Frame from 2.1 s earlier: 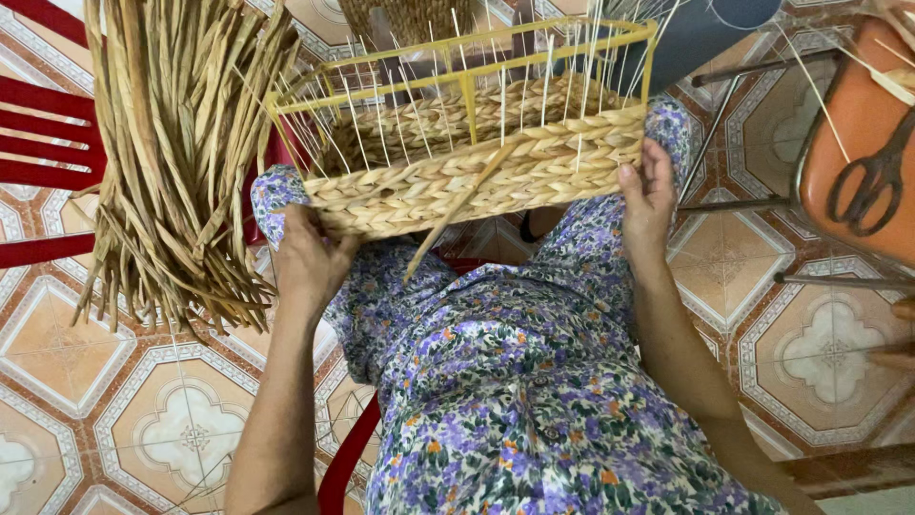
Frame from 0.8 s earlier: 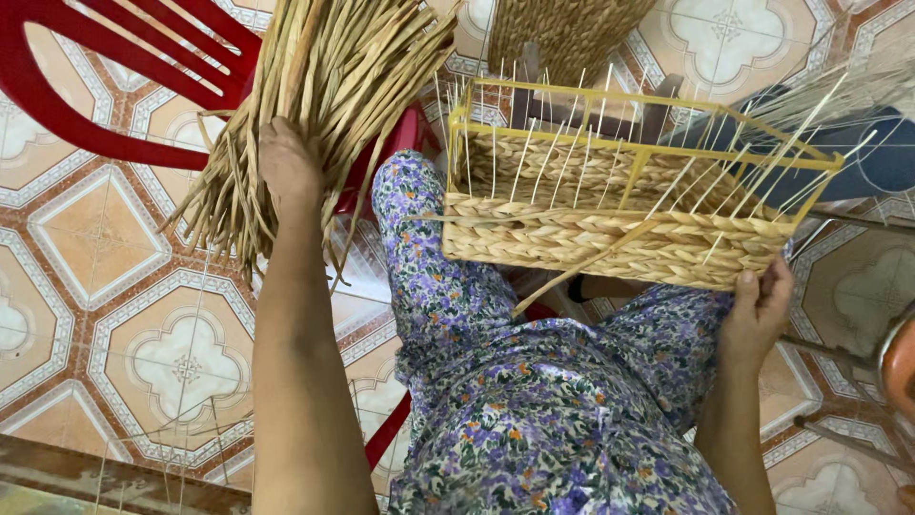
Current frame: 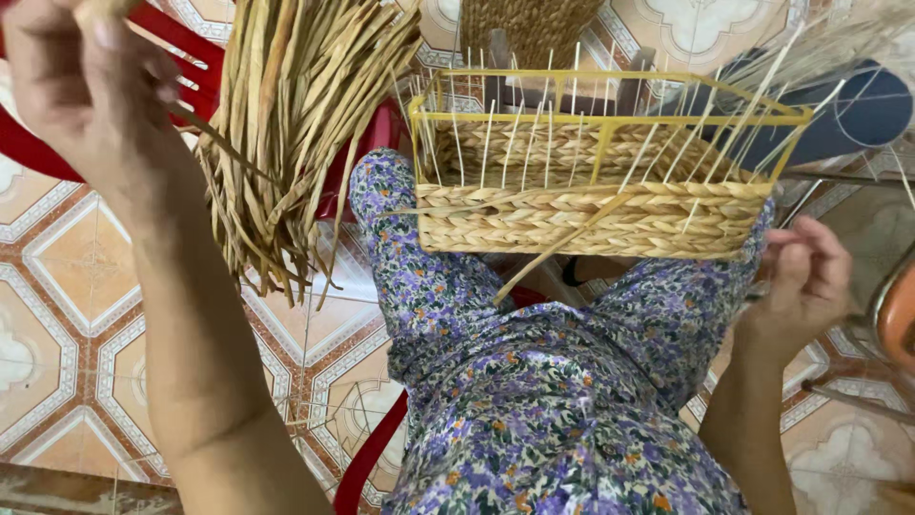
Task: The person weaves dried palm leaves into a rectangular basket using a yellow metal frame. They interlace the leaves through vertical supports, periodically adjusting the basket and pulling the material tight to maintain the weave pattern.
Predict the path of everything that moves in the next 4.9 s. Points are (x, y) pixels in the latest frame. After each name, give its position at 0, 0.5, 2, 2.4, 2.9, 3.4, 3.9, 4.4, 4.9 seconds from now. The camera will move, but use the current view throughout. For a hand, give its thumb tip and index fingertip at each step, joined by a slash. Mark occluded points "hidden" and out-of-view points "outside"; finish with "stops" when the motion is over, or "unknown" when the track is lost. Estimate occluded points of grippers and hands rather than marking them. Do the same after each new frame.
dried palm leaf strip: (193, 122) (517, 188) (468, 234) (462, 237) (474, 257) (523, 235) (586, 195) (551, 235) (519, 254)
left hand: (104, 34)/(116, 30) (417, 203)/(419, 188) (614, 190)/(611, 179) (615, 184)/(614, 174) (607, 254)/(613, 163) (570, 160)/(558, 153) (561, 160)/(582, 155) (566, 156)/(576, 155) (454, 159)/(435, 140)
right hand: (786, 244)/(792, 231) (657, 198)/(638, 180) (641, 193)/(649, 196) (629, 204)/(640, 207) (626, 143)/(635, 152) (594, 177)/(597, 176) (620, 157)/(628, 151) (603, 171)/(604, 165) (593, 175)/(608, 154)

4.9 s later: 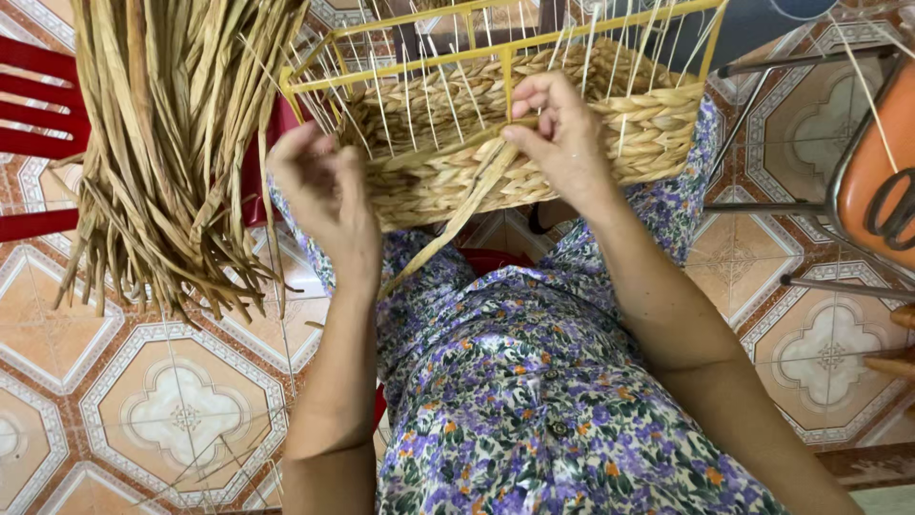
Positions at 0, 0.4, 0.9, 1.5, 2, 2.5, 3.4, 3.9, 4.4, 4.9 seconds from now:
dried palm leaf strip: (455, 229) (453, 186) (323, 171) (385, 173) (332, 204) (311, 226) (419, 176) (382, 170) (315, 169) (301, 183)
left hand: (346, 146)/(315, 130) (491, 174)/(496, 133) (456, 136)/(436, 112) (488, 131)/(496, 123) (468, 172)/(431, 138) (433, 145)/(417, 143) (412, 146)/(407, 136) (430, 169)/(441, 137) (430, 145)/(422, 133) (436, 114)/(431, 125)
right hand: (512, 129)/(521, 104) (514, 121)/(516, 101) (483, 124)/(489, 124) (503, 106)/(495, 111) (492, 101)/(496, 104) (456, 143)/(467, 137) (462, 139)/(456, 126) (479, 89)/(479, 103) (448, 123)/(454, 124) (460, 116)/(458, 112)

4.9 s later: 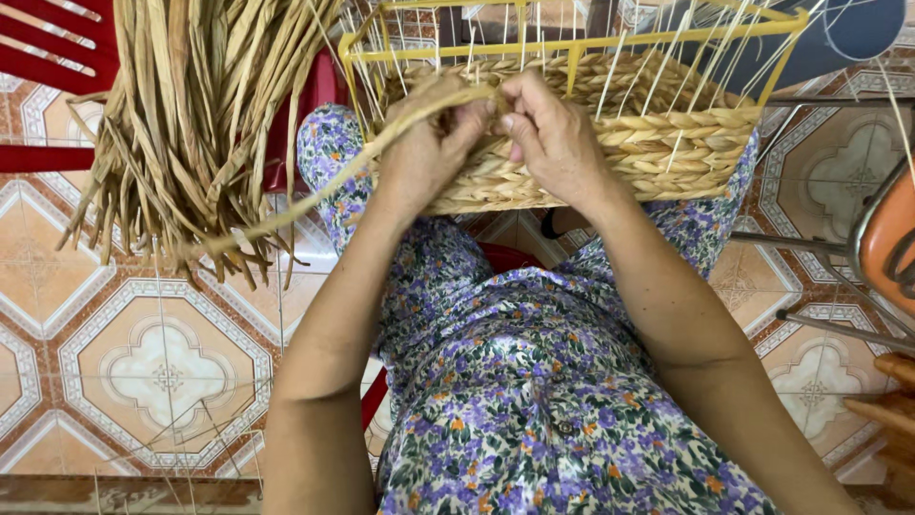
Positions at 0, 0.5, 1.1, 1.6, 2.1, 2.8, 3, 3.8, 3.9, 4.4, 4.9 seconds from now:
dried palm leaf strip: (357, 160) (344, 242) (353, 213) (332, 250) (335, 257) (375, 219) (375, 219) (375, 219) (375, 219) (375, 219) (434, 161)
long dried palm leaf strip: hidden hidden hidden hidden hidden hidden (238, 171) (349, 264) (427, 269) (423, 233) (404, 145)
left hand: (487, 107)/(479, 118) (464, 146)/(432, 88) (444, 166)/(461, 137) (468, 150)/(446, 141) (482, 176)/(482, 162) (278, 106)/(271, 104) (295, 146)/(268, 137) (325, 304)/(339, 280) (380, 334)/(394, 313) (428, 164)/(422, 125) (427, 151)/(409, 136)
right hand: (509, 112)/(507, 108) (493, 133)/(484, 122) (506, 93)/(513, 92) (473, 114)/(481, 120) (473, 115)/(469, 119) (511, 118)/(512, 80) (529, 141)/(518, 125) (446, 243)/(412, 207) (446, 243)/(405, 219) (418, 247)/(416, 244) (483, 126)/(482, 98)

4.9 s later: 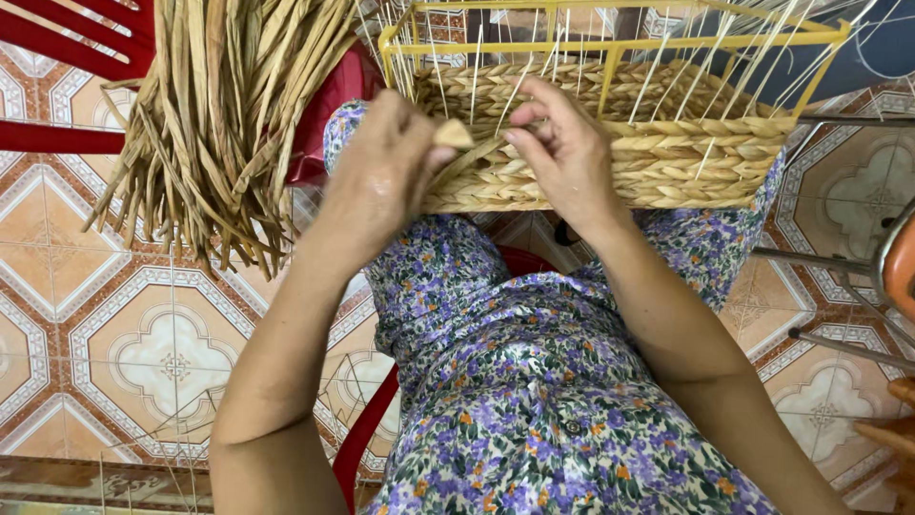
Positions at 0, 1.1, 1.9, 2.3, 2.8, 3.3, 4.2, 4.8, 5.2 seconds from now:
dried palm leaf strip: (469, 157) (476, 157) hidden hidden hidden (448, 176) (336, 173) (340, 155) (295, 196)
long dried palm leaf strip: (436, 140) (374, 190) (372, 183) (374, 190) (426, 143) (414, 140) (360, 221) (350, 134) (375, 175)
left hand: (459, 147)/(442, 132) (490, 147)/(482, 126) (495, 134)/(482, 124) (491, 198)/(491, 121) (423, 152)/(424, 128) (473, 96)/(482, 87) (444, 153)/(447, 134) (440, 136)/(445, 123) (438, 106)/(454, 103)
right hand: (513, 126)/(514, 97) (520, 149)/(524, 146) (511, 166)/(518, 162) (504, 90)/(508, 95) (475, 140)/(476, 125) (502, 113)/(500, 110) (499, 85)/(496, 81) (460, 124)/(465, 119) (476, 108)/(470, 105)

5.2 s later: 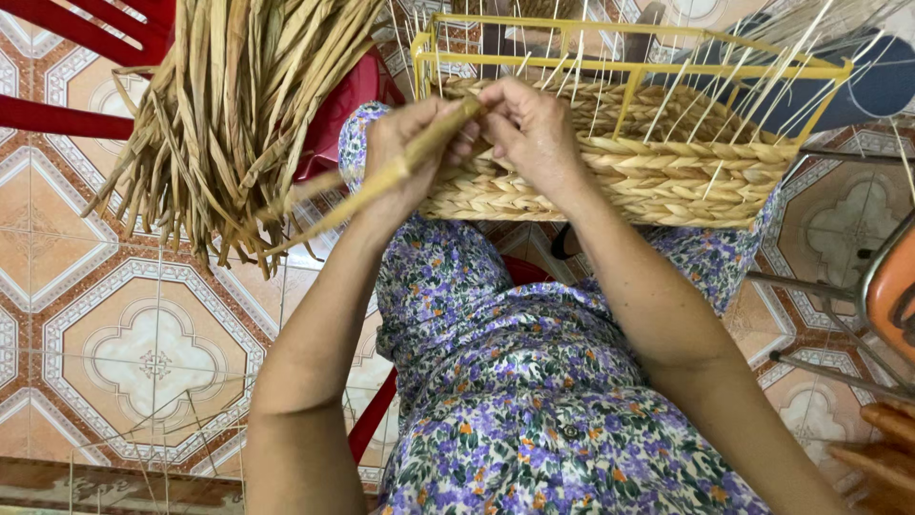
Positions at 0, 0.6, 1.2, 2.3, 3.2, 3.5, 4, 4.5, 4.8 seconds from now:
dried palm leaf strip: (315, 189) (438, 172) hidden (419, 178) (395, 141) (309, 185) (389, 197) (399, 189) (399, 189)
long dried palm leaf strip: (386, 175) (409, 152) (297, 203) (288, 157) (354, 88) (389, 62) (363, 84) (400, 85) (425, 71)
left hand: (454, 111)/(469, 109) (402, 157)/(389, 134) (435, 146)/(413, 136) (408, 155)/(390, 145) (427, 152)/(394, 143) (438, 178)/(421, 165) (416, 104)/(431, 83) (370, 99)/(383, 94) (382, 123)/(388, 131)
right hand: (488, 116)/(482, 112) (469, 120)/(476, 120) (434, 153)/(440, 133) (446, 121)/(452, 119) (432, 119)/(436, 123) (443, 114)/(451, 100) (430, 124)/(432, 134) (593, 136)/(580, 131) (733, 164)/(728, 152)

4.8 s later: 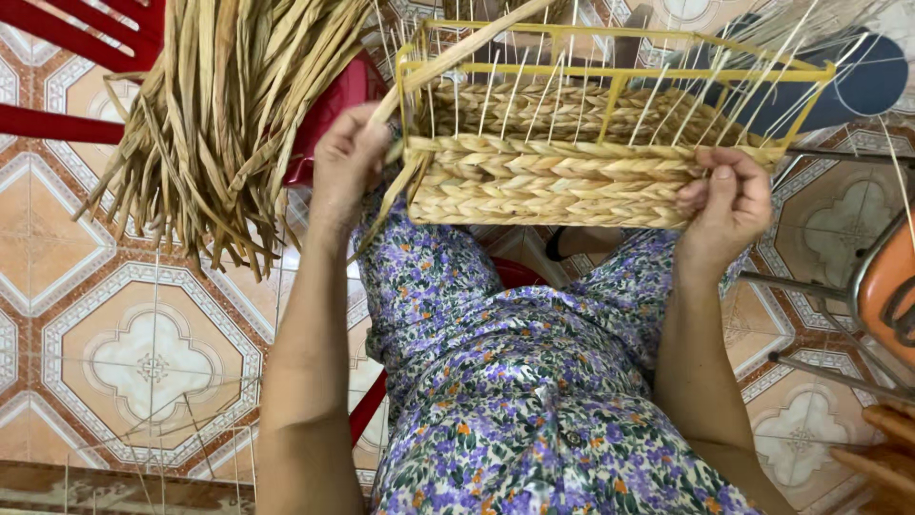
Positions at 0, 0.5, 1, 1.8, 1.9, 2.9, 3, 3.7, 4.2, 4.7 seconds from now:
woven basket with yellow metal frame: (600, 129) (595, 126) (603, 128) (614, 136) (613, 137) (649, 139) (660, 138) (641, 169) (621, 196) (682, 139)
dried palm leaf strip: (393, 193) (393, 193) (393, 193) (407, 177) (410, 173) (418, 142) (443, 128) outside (614, 26) (702, 31)
long dried palm leaf strip: (422, 74) (393, 87) (282, 97) (242, 157) (243, 158) (260, 183) (345, 147) (425, 105) (450, 132) (467, 133)
left hand: (379, 126)/(385, 134) (318, 106)/(337, 114) (224, 113)/(254, 119) (434, 187)/(402, 172) (431, 186)/(403, 174) (336, 119)/(333, 105) (292, 109)/(292, 95) (495, 170)/(482, 149) (530, 108)/(507, 91) (541, 40)/(572, 49)
right hand: (727, 166)/(722, 155) (717, 158)/(713, 150) (721, 160)/(715, 153) (441, 135)/(442, 119) (430, 124)/(430, 107) (449, 123)/(458, 112) (478, 112)/(486, 105) (542, 111)/(559, 115) (540, 160)/(553, 158) (615, 122)/(611, 129)

